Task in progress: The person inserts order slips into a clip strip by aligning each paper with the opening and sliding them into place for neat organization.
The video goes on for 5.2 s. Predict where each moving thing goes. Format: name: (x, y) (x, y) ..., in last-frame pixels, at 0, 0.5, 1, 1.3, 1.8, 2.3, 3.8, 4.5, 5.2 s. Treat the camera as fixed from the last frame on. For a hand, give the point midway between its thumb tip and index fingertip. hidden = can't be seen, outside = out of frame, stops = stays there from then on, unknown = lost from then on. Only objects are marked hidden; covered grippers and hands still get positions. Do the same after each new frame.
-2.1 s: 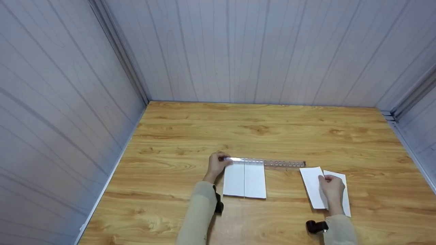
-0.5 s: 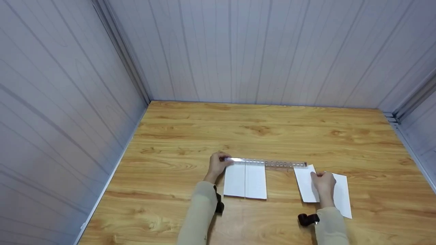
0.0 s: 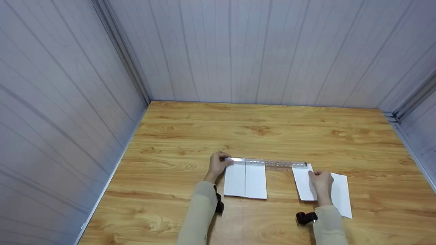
white paper order slip: (307, 182) (304, 181) (302, 182) (302, 182) (300, 181) (299, 181) (293, 180) (289, 180) (286, 179)
right hand: (310, 173) (308, 173) (306, 173) (305, 173) (304, 173) (301, 174) (295, 173) (292, 172) (289, 172)

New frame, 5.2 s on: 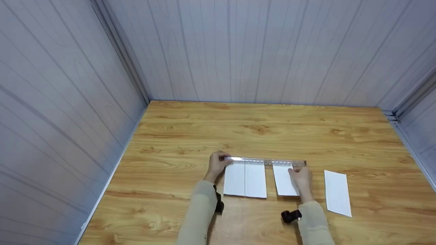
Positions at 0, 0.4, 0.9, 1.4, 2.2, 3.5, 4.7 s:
white paper order slip: (285, 178) (283, 178) (282, 178) (280, 178) (278, 178) stops

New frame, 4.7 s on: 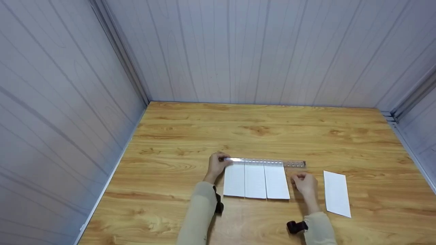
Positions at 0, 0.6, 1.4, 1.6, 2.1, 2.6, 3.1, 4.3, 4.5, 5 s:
right hand: (292, 175) (311, 176) (332, 179) (336, 179) (347, 180) (348, 182) (344, 185) (341, 188) stops

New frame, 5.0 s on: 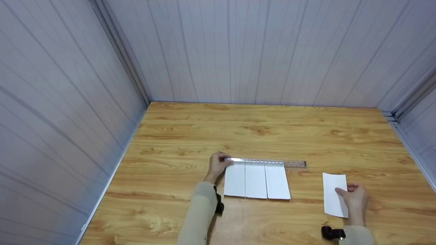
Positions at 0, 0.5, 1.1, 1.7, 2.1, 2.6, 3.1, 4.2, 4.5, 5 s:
white paper order slip: (335, 195) (334, 191) (330, 190) (325, 189) (321, 188) (317, 187) (312, 186) (306, 181) (304, 181) (303, 180)
right hand: (341, 186) (340, 184) (338, 182) (331, 181) (326, 180) (322, 178) (317, 177) (311, 173) (310, 172) (306, 172)

